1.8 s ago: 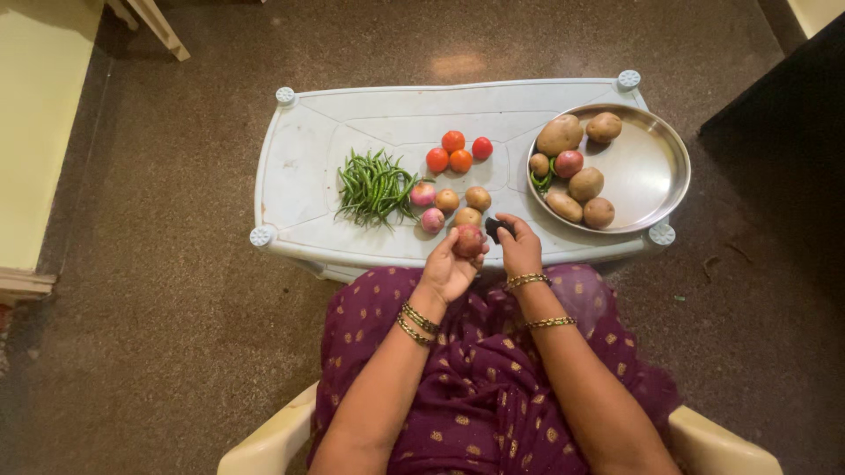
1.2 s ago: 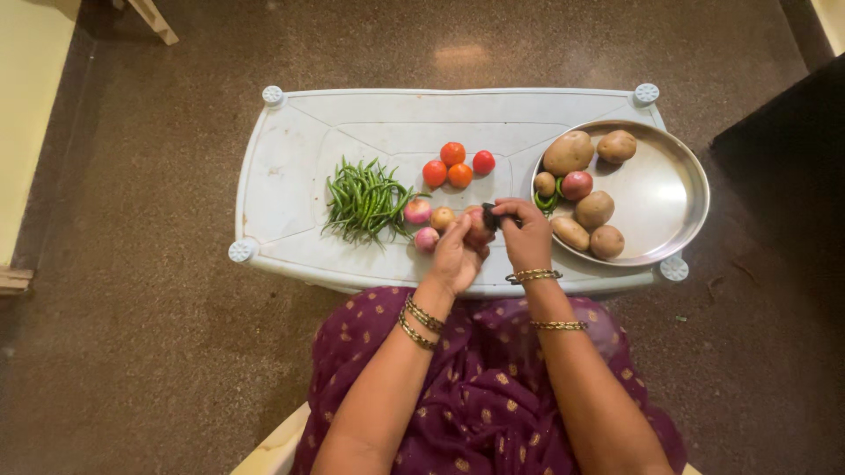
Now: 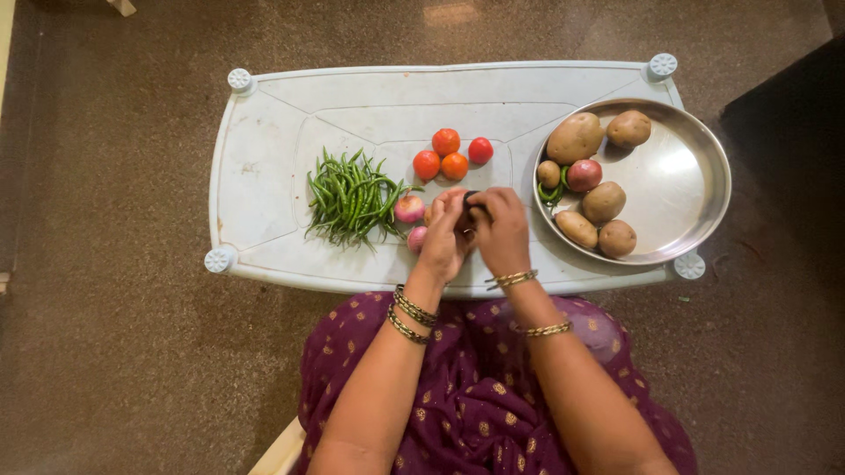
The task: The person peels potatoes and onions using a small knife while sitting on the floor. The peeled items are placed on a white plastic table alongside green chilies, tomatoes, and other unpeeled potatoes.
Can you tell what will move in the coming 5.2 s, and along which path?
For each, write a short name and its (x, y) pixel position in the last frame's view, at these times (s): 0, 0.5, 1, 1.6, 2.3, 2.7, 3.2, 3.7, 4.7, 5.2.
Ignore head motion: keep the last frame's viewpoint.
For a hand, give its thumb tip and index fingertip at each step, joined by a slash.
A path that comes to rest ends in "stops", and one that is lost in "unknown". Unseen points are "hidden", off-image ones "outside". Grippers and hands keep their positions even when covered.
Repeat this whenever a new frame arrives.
red onion with dry skin: (458, 211) (457, 210) (459, 211) (451, 209) (458, 211) (454, 206) (453, 205) (456, 207) (449, 206) (433, 215)
small black scrubbing pad: (471, 201) (467, 201) (477, 211) (462, 202) (476, 206) (476, 206) (473, 205) (473, 202) (469, 218) (518, 203)
left hand: (455, 198)/(460, 193) (449, 198)/(454, 192) (445, 197)/(456, 200) (442, 197)/(445, 196) (459, 198)/(460, 188) (450, 195)/(452, 187) (444, 195)/(456, 192) (454, 194)/(455, 189) (431, 197)/(447, 199) (454, 221)/(433, 200)
right hand: (476, 212)/(475, 201) (474, 213)/(473, 205) (484, 214)/(486, 206) (466, 219)/(462, 207) (481, 207)/(478, 198) (479, 208)/(480, 200) (478, 210)/(478, 202) (480, 210)/(480, 203) (472, 224)/(475, 216) (525, 194)/(524, 183)

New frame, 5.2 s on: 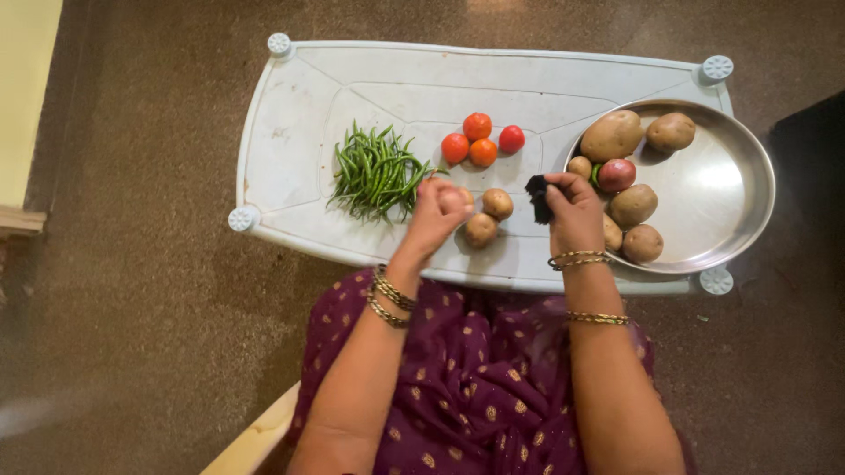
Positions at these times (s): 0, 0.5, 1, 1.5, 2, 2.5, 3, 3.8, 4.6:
red onion with dry skin: (450, 202) (432, 207) (414, 213) (398, 225) stops
small black scrubbing pad: (539, 198) (550, 197) (565, 208) (516, 238) (515, 228) hidden hidden hidden hidden
round brown potato: (642, 244) (642, 244) (642, 244) (642, 244) (642, 244) (633, 242) (647, 236) (520, 194) (571, 169)
left hand: (471, 208)/(453, 186) (421, 223)/(410, 205) (423, 223)/(407, 202) (459, 213)/(458, 208) (468, 212)/(474, 198) (590, 340)/(563, 318) (588, 397)/(565, 397) (518, 213)/(511, 177) (593, 324)/(592, 321)
right hand: (547, 189)/(548, 178) (559, 188)/(560, 176) (573, 199)/(575, 186) (521, 236)/(504, 230) (525, 220)/(512, 215) (627, 229)/(641, 225) (626, 245)/(662, 227) (509, 212)/(523, 177) (574, 187)/(584, 149)

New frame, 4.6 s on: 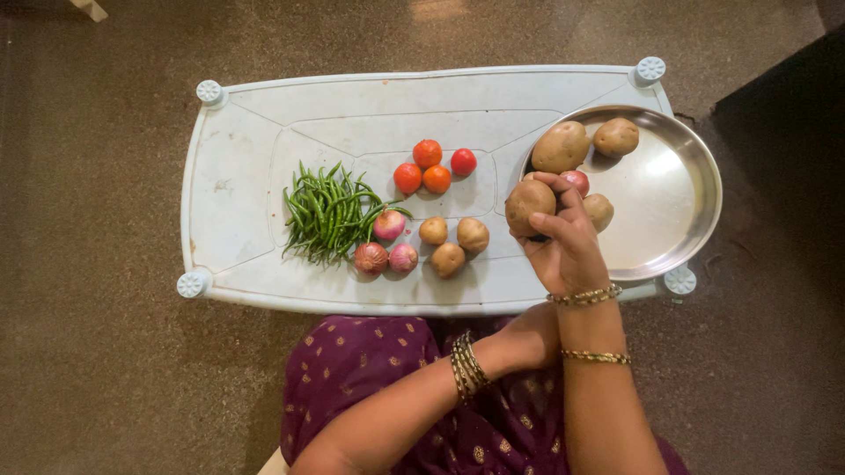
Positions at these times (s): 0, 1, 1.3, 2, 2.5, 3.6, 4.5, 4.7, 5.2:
small black scrubbing pad: hidden hidden hidden (495, 203) (456, 213) (478, 207) (477, 206) (462, 212) (463, 221)
round brown potato: (531, 208) (549, 239) (479, 232) (482, 225) (460, 209) (469, 222) (463, 217) (452, 207) (455, 206)
left hand: (576, 338)/(575, 334) (557, 423)/(582, 410) (451, 212)/(470, 210) (468, 198)/(483, 195) (421, 189)/(459, 186) (455, 197)/(461, 193) (454, 197)/(452, 194) (440, 192)/(438, 188) (446, 193)/(441, 185)
right hand: (537, 217)/(542, 175) (530, 257)/(558, 188) (471, 246)/(483, 206) (498, 203)/(496, 194) (456, 238)/(451, 226) (474, 216)/(474, 205) (472, 210)/(477, 202) (462, 217)/(466, 208) (460, 226)/(466, 216)

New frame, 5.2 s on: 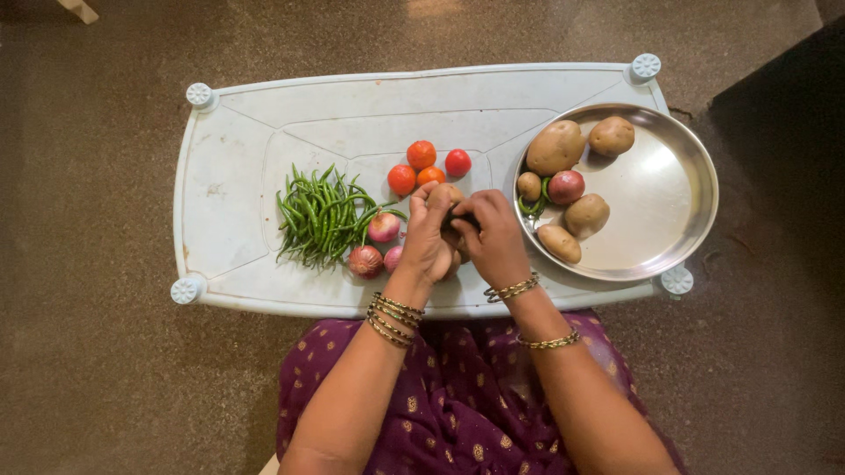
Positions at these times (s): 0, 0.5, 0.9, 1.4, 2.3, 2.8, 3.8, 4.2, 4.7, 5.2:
small black scrubbing pad: (458, 218) (470, 211) (490, 197) (453, 205) (484, 204) (438, 218) (466, 202) (446, 212) (472, 203) (485, 204)
round brown potato: (448, 205) (457, 206) (481, 221) (444, 201) (468, 216) (437, 197) (455, 214) (436, 198) (456, 213) (469, 217)
left hand: (441, 190)/(436, 182) (448, 195)/(452, 182) (477, 213)/(481, 199) (425, 187)/(444, 183) (455, 197)/(468, 194) (417, 184)/(433, 177) (440, 194)/(455, 194) (412, 185)/(434, 182) (449, 193)/(461, 187) (461, 202)/(470, 197)
right hand: (455, 223)/(461, 213) (469, 208)/(471, 200) (496, 192)/(488, 187) (453, 224)/(451, 214) (486, 193)/(479, 187) (438, 234)/(435, 224) (470, 200)/(469, 194) (444, 225)/(445, 219) (474, 199)/(472, 193) (487, 190)/(478, 189)

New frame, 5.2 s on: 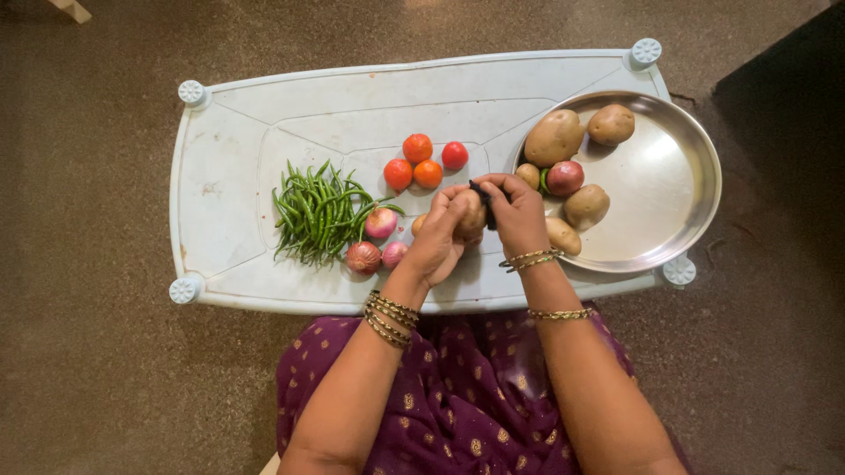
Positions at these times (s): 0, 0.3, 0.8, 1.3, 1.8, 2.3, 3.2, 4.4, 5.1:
small black scrubbing pad: (483, 199) (451, 195) (455, 196) (471, 193) (456, 190) (445, 203) (470, 194) (475, 198) (450, 211)
round brown potato: (467, 212) (445, 198) (445, 199) (459, 209) (449, 203) (435, 192) (454, 203) (457, 205) (436, 192)
left hand: (459, 197)/(468, 191) (430, 183)/(445, 178) (429, 186)/(442, 177) (460, 194)/(464, 185) (441, 190)/(454, 183) (411, 181)/(431, 176) (444, 190)/(452, 179) (441, 188)/(454, 181) (424, 180)/(429, 171)
right hand: (485, 184)/(476, 184) (453, 212)/(452, 203) (458, 204)/(456, 196) (477, 191)/(475, 184) (458, 204)/(456, 195) (445, 220)/(444, 214) (475, 190)/(474, 184) (478, 187)/(474, 184) (446, 213)/(450, 207)

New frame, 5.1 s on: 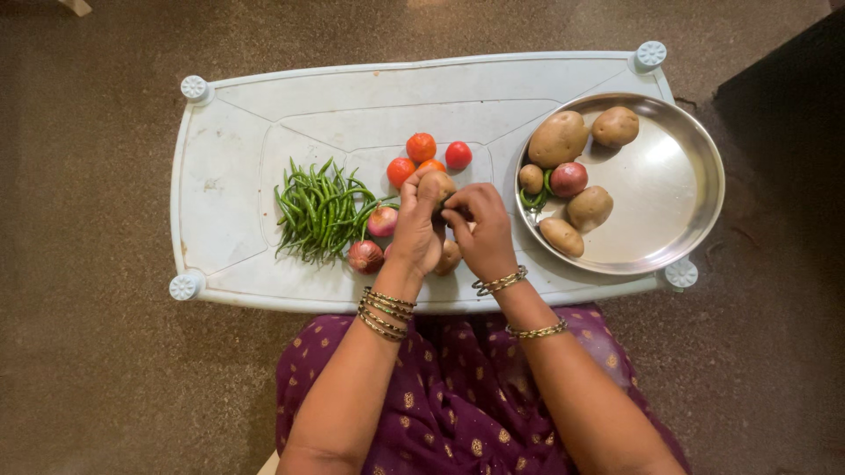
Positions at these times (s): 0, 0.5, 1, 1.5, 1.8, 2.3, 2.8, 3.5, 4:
small black scrubbing pad: (452, 210) (455, 195) (484, 200) (445, 202) (441, 202) (487, 199) (449, 196) (480, 194) (469, 188)
round brown potato: (437, 191) (449, 196) (466, 208) (438, 192) (436, 190) (469, 208) (441, 193) (466, 206) (460, 206)
left hand: (426, 178)/(431, 170) (439, 184)/(448, 170) (461, 194)/(468, 187) (420, 180)/(435, 175) (416, 179)/(433, 173) (461, 195)/(470, 188) (421, 180)/(438, 175) (463, 200)/(476, 183) (450, 190)/(463, 174)
right hand: (447, 213)/(451, 206) (458, 206)/(454, 197) (486, 187)/(474, 182) (448, 217)/(445, 208) (447, 217)/(440, 209) (488, 186)/(478, 184) (452, 214)/(448, 206) (483, 187)/(477, 183) (470, 195)/(468, 187)

